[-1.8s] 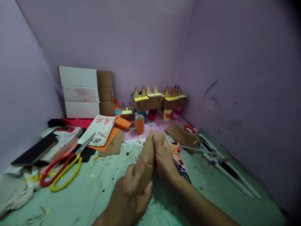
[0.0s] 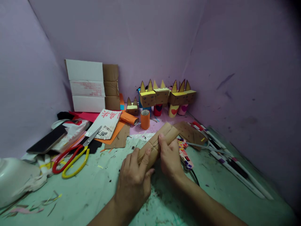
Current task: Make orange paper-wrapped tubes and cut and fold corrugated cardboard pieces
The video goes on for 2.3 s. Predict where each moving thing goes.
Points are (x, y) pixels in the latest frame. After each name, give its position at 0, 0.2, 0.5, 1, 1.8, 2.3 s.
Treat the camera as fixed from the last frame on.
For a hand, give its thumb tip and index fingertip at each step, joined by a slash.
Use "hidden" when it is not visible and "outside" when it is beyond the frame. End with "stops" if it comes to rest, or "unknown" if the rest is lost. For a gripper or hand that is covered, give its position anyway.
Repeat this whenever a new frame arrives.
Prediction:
left hand: (147, 167)/(151, 149) (147, 167)/(147, 145) (146, 167)/(142, 141) (144, 167)/(145, 143) (142, 163)/(142, 142) (142, 161)/(140, 143)
right hand: (162, 133)/(164, 133) (159, 134)/(163, 134) (156, 137)/(161, 133) (156, 138)/(162, 132) (162, 131)/(159, 134) (158, 134)/(156, 136)

